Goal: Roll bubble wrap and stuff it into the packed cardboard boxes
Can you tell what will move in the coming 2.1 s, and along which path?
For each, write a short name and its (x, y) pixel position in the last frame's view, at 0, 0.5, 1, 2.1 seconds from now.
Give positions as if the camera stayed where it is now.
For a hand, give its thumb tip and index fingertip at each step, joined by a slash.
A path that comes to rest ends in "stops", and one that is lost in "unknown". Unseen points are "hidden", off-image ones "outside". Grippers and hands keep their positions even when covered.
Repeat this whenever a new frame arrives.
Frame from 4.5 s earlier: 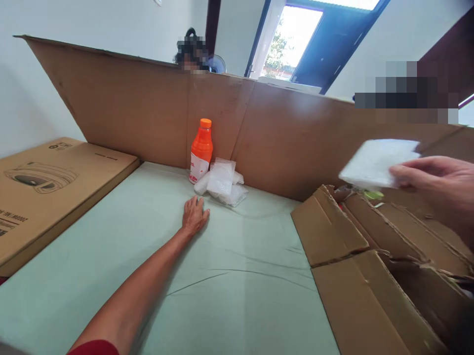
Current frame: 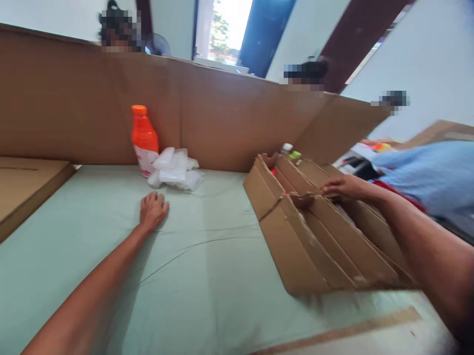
open cardboard box with red packets: (304, 244) (309, 247) hidden (145, 222)
left hand: (167, 203)/(165, 200) (204, 297)/(208, 268) (153, 314)/(157, 278) (106, 259)/(104, 245)

